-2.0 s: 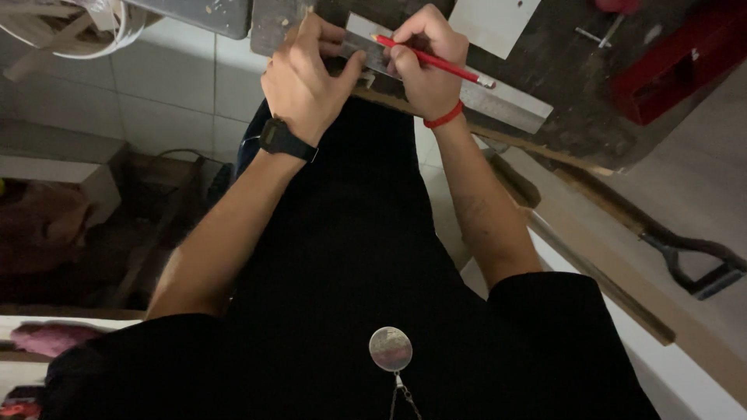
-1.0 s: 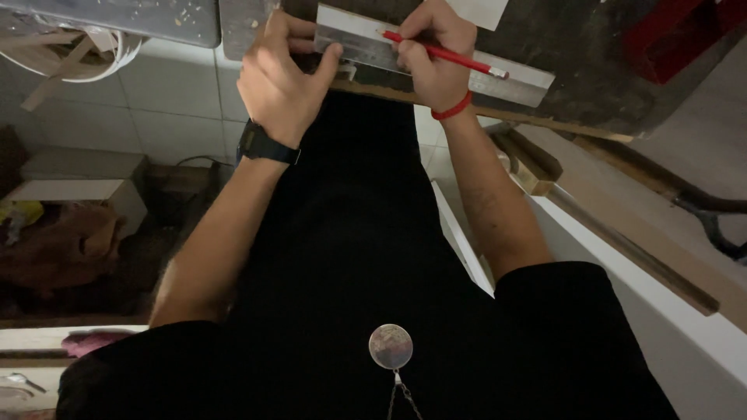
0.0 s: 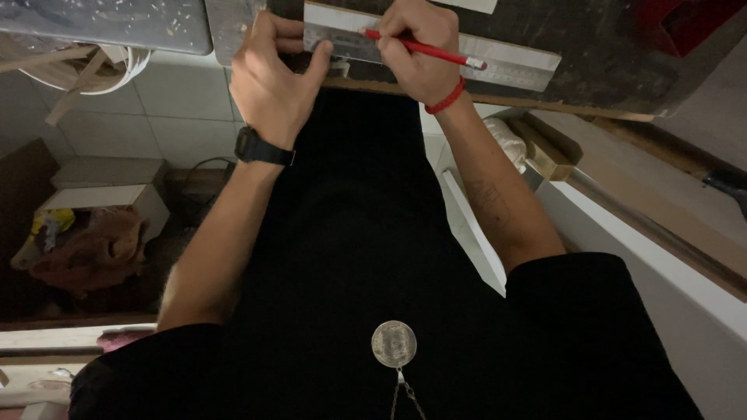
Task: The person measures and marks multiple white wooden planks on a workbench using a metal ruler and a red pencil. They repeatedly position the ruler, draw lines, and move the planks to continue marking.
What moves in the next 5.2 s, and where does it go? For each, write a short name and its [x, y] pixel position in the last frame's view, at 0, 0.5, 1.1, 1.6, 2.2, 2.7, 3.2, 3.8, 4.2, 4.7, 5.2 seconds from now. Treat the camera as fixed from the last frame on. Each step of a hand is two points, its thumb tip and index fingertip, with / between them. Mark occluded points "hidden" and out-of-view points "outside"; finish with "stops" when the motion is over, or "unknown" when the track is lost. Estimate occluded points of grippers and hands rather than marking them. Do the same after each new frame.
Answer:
red pencil: [425, 49] [426, 48] [424, 51] [436, 35] [439, 33] [588, 80] [571, 75] [594, 91] [587, 84] stops
left hand: [323, 41]/[300, 38] [324, 42]/[301, 38] [325, 43]/[300, 38] [329, 45]/[295, 35] [394, 105]/[412, 71] [369, 89]/[414, 63] [373, 80]/[414, 63] [386, 70]/[417, 64] [398, 64]/[417, 66] [386, 65]/[415, 64] [383, 66]/[414, 66]
right hand: [383, 33]/[383, 47] [384, 32]/[381, 47] [382, 32]/[382, 48] [396, 18]/[389, 26] [400, 22]/[402, 33] [551, 57]/[551, 60] [539, 58]/[532, 69] [558, 74]/[557, 76] [554, 69]/[550, 71] stops

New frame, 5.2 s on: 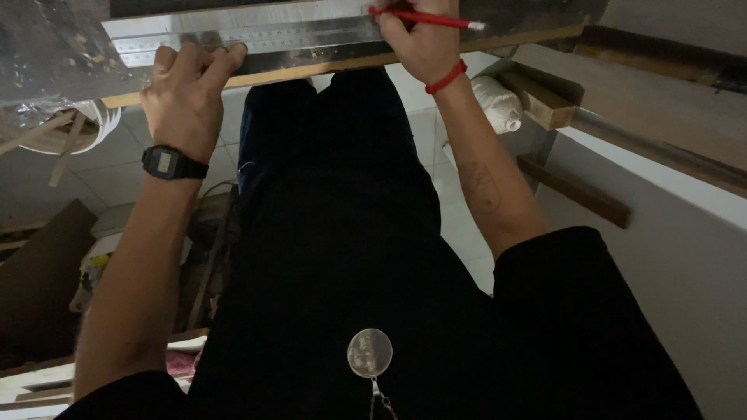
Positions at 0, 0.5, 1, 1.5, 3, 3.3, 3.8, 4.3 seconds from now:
red pencil: [426, 19] [451, 11] [411, 53] [417, 62] [317, 220] [320, 218] stops
metal ruler: [259, 39] [259, 38] [265, 41] [267, 55] [248, 133] [253, 137] [257, 141] [260, 140]
white wooden plank: [257, 18] [257, 18] [257, 18] [257, 18] [220, 53] stops
left hand: [209, 60]/[236, 51] [208, 67]/[238, 52] [169, 73]/[142, 44] [170, 68]/[114, 25] [179, 70]/[169, 55] [180, 68]/[173, 54] [186, 71]/[176, 57] [195, 78]/[178, 51]
right hand: [384, 8]/[378, 12] [398, 1]/[393, 10] [378, 39]/[384, 33] [399, 66]/[383, 36] [297, 201]/[312, 196] [300, 198]/[316, 193] stops

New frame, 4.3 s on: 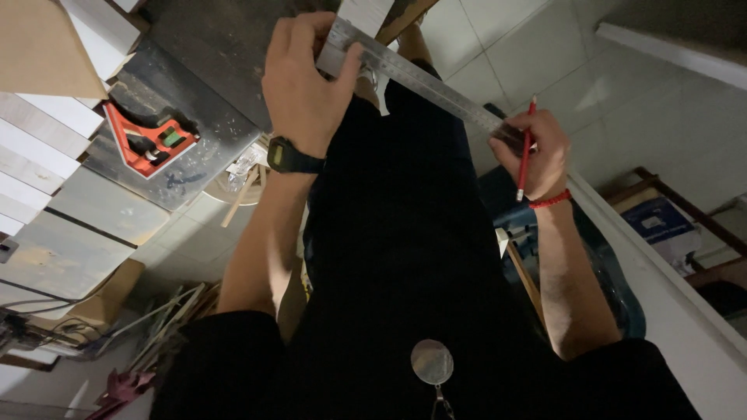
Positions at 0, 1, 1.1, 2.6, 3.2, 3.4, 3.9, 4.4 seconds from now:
red pencil: [526, 149] [527, 145] [527, 146] [537, 140] [428, 79] [417, 71] stops
white wooden plank: [364, 14] [362, 21] [362, 20] [363, 24] [360, 27] [360, 27] [364, 28] [366, 30]
left hand: [354, 47]/[333, 24] [360, 50]/[333, 33] [359, 52]/[333, 33] [361, 49]/[333, 39] stops
right hand: [492, 140]/[508, 125] [491, 136]/[506, 121] [492, 138]/[506, 122] [512, 124]/[520, 108] [392, 60]/[392, 50] [383, 54]/[379, 43] stops

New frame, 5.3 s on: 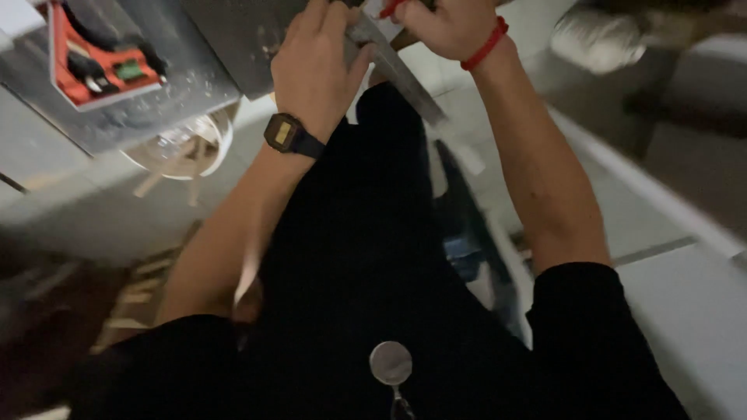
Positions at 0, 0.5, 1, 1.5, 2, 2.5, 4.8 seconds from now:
red pencil: [427, 25] outside outside [451, 86] [462, 85] [462, 83] hidden
metal ruler: [413, 90] [415, 93] [414, 91] [416, 86] [420, 82] [420, 81] [428, 96]
white wooden plank: [383, 16] [381, 14] [384, 17] [402, 11] [403, 15] [403, 16] [395, 35]

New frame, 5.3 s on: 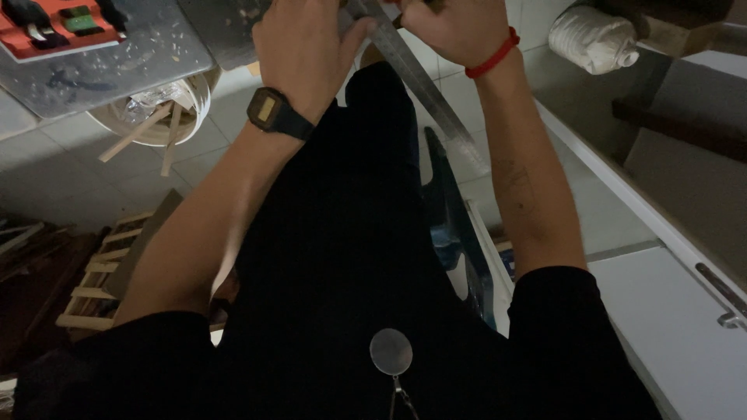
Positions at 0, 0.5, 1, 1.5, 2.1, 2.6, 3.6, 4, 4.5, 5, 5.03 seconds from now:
red pencil: hidden [529, 4] [427, 115] [446, 146] [418, 76] [421, 71] [421, 73] [444, 119] [605, 139] [702, 33] [696, 32]
metal ruler: [418, 82] [416, 80] [403, 82] [411, 102] [347, 104] [346, 97] [346, 96] [352, 89] [573, 37] outside outside
white wooden plank: [389, 9] [393, 5] [392, 7] [389, 3] [373, 14] [369, 19] [368, 19] [390, 1] outside outside outside
left hand: [368, 20]/outside [367, 18]/[341, 0] [364, 37]/[347, 14] [384, 95]/[373, 49] [309, 69]/[356, 74] [312, 72]/[351, 72] [310, 65]/[354, 70] [313, 54]/[359, 66] [422, 11]/outside [448, 5]/outside outside

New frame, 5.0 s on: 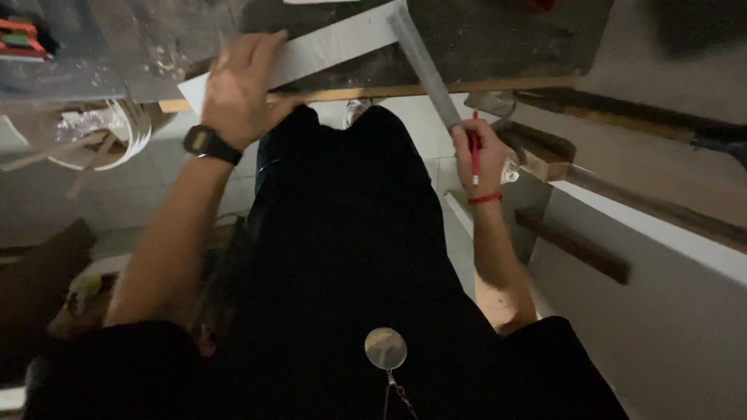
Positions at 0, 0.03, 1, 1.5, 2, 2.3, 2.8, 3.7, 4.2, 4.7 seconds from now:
red pencil: [475, 148] [470, 147] [421, 152] [419, 153] [419, 154] [424, 149] [437, 111] [420, 76] stops
metal ruler: [432, 82] [426, 80] [392, 93] [391, 92] [391, 94] [391, 94] [390, 90] [387, 98] stops
white wooden plank: [301, 56] [299, 56] [317, 50] [318, 49] [317, 51] [316, 52] [314, 55] stops
left hand: [305, 93]/[281, 35] [313, 90]/[292, 32] [374, 39]/[362, 13] [375, 38]/[363, 9] [373, 41]/[361, 15] [373, 40]/[360, 17] [371, 41]/[360, 7] stops
right hand: [457, 128]/[455, 131] [454, 129]/[453, 132] [402, 132]/[400, 140] [400, 134]/[398, 142] [401, 134]/[398, 140] [405, 129]/[406, 135] [425, 73]/[416, 48] [398, 48]/[401, 43] [393, 48]/[397, 40] [394, 47]/[398, 38]

